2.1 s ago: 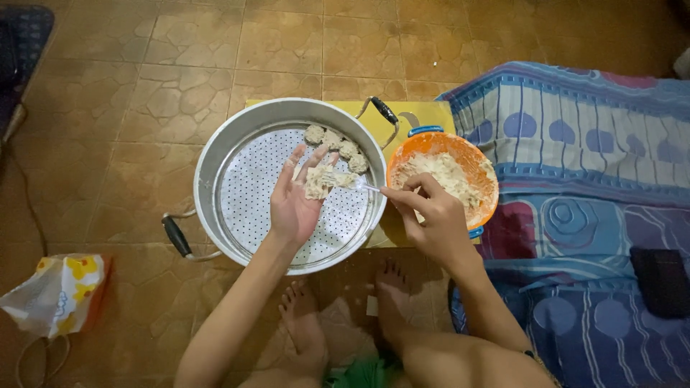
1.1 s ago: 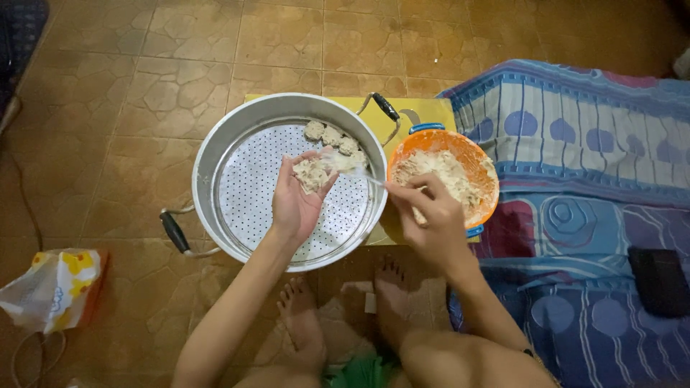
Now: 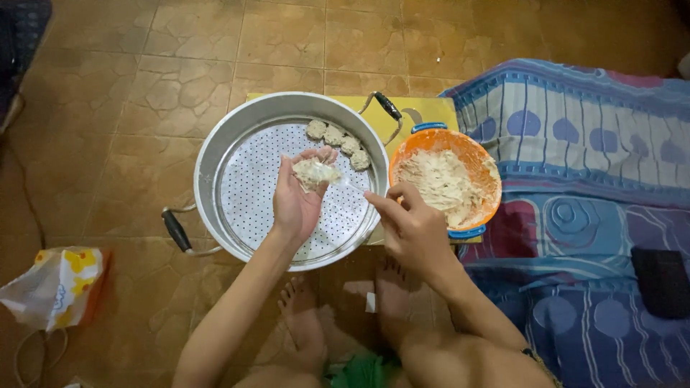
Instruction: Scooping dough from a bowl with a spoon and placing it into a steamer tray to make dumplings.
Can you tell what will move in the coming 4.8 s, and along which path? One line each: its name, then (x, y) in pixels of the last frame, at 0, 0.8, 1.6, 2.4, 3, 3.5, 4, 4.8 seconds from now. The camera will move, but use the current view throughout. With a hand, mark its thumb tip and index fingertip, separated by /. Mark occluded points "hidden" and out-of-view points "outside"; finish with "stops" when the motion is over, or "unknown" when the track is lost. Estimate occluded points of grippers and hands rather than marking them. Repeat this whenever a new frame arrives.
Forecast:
metal fork: (354, 189) (364, 189) (441, 178) (439, 178) (371, 183) (357, 191) (376, 189) (367, 190)
left hand: (279, 155)/(311, 149) (288, 159)/(306, 150) (294, 160)/(314, 152) (295, 160)/(316, 153) (297, 162)/(321, 149) (304, 168)/(315, 148) stops
right hand: (386, 203)/(368, 196) (396, 206)/(378, 198) (450, 184)/(446, 185) (447, 187)/(445, 182) (395, 198)/(384, 188) (385, 207)/(368, 196) (402, 201)/(389, 197) (402, 199)/(382, 197)

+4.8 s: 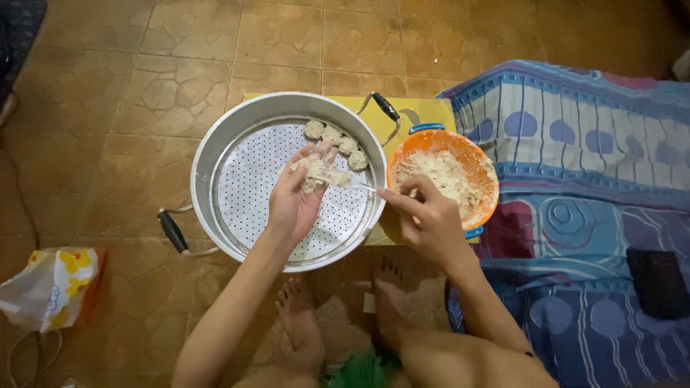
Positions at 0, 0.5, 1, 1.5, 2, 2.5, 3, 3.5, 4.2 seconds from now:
left hand: (303, 166)/(310, 144) (295, 163)/(298, 137) (292, 161)/(309, 141) (285, 161)/(297, 137) (289, 163)/(302, 143) (281, 158)/(298, 146) (287, 159)/(305, 149) stops
right hand: (399, 197)/(379, 195) (389, 200)/(371, 194) (405, 188)/(385, 185) (382, 209)/(369, 199) (399, 194)/(384, 193) (398, 195)/(383, 193) (395, 197)/(378, 190) (387, 202)/(372, 195) (400, 198)/(378, 193)

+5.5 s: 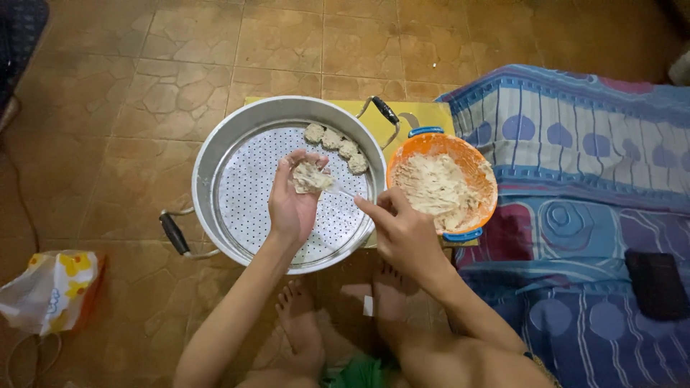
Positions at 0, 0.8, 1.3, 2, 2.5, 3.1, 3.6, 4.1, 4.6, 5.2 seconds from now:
metal fork: (345, 192) (353, 194) (362, 188) (360, 193) (356, 185) (358, 187) (361, 189) (361, 186) (360, 193) (351, 192)
right hand: (380, 211)/(355, 201) (384, 210)/(366, 202) (396, 202)/(372, 196) (388, 207)/(372, 198) (384, 207)/(367, 194) (386, 207)/(370, 196) (396, 206)/(372, 194) (390, 205)/(371, 195) (392, 207)/(372, 198) (381, 210)/(363, 200)

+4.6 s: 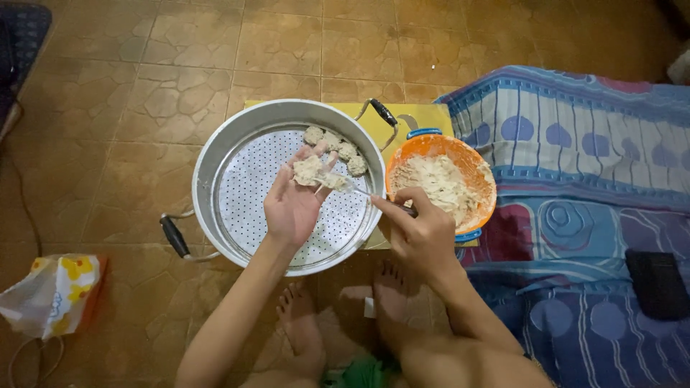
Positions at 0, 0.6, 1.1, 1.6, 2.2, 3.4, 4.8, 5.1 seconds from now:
metal fork: (360, 192) (352, 191) (351, 200) (349, 198) (353, 200) (366, 188) (357, 194) (434, 160)
dough dumpling: (307, 170) (303, 180) (299, 180) (298, 182) (297, 179) (312, 177) stops
left hand: (283, 164)/(304, 145) (274, 164)/(296, 154) (273, 166)/(295, 158) (272, 165)/(295, 157) (274, 163)/(293, 156) (285, 172)/(296, 144) (293, 166)/(307, 151) (293, 165)/(305, 149)
right hand: (392, 207)/(373, 197) (382, 209)/(364, 199) (384, 218)/(365, 208) (383, 215)/(365, 208) (383, 212)/(368, 207) (400, 200)/(378, 194) (391, 207)/(369, 199) (464, 184)/(447, 172)

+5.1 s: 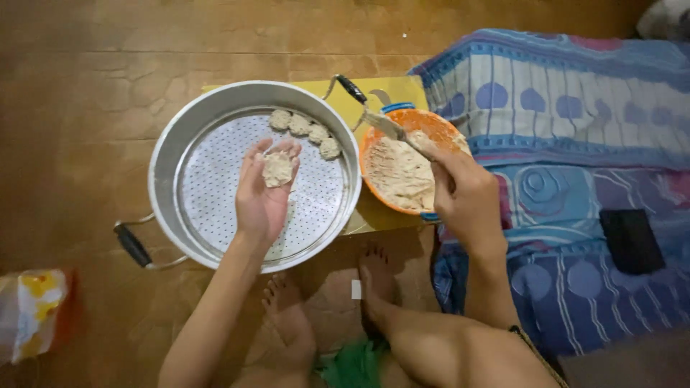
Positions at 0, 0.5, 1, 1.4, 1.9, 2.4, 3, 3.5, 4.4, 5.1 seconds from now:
metal fork: (405, 140) (418, 168) (408, 166) (429, 158) (409, 155) (419, 155) (428, 164) (404, 163) (425, 163) (330, 183)
dough dumpling: (277, 169) (283, 176) (285, 175) (285, 174) (284, 175) (287, 177) stops
left hand: (257, 158)/(269, 139) (265, 163)/(275, 146) (269, 164)/(277, 146) (270, 163)/(277, 145) (271, 164)/(277, 147) (272, 167)/(278, 148) (273, 168)/(278, 148) (274, 166)/(278, 146) (273, 164)/(281, 147) (268, 161)/(286, 146)
right hand: (438, 163)/(420, 152) (430, 175)/(432, 177) (417, 172)/(417, 174) (446, 163)/(442, 165) (417, 156)/(420, 163) (426, 160)/(422, 160) (441, 168)/(438, 168) (414, 170)/(416, 173) (435, 168)/(433, 168) (358, 190)/(343, 184)

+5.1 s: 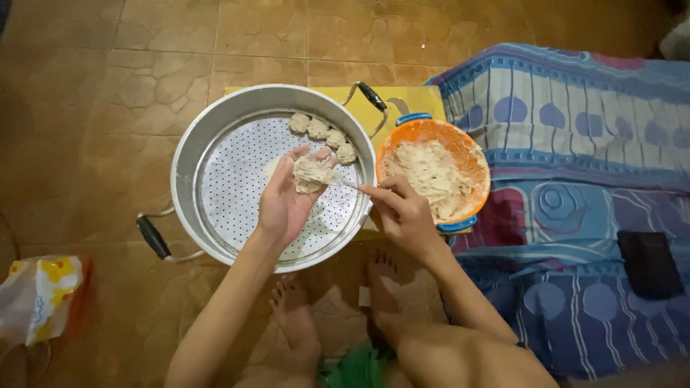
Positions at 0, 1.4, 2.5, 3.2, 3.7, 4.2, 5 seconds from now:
metal fork: (347, 184) (363, 176) (368, 163) (363, 176) (355, 175) (363, 163) (362, 169)
left hand: (287, 159)/(305, 146) (294, 167)/(298, 142) stops
right hand: (374, 193)/(359, 186) (397, 187)/(379, 182) (405, 174)/(386, 170) (397, 186)/(379, 183) (386, 182)/(365, 179) (404, 171)/(382, 167) (397, 183)/(373, 175)

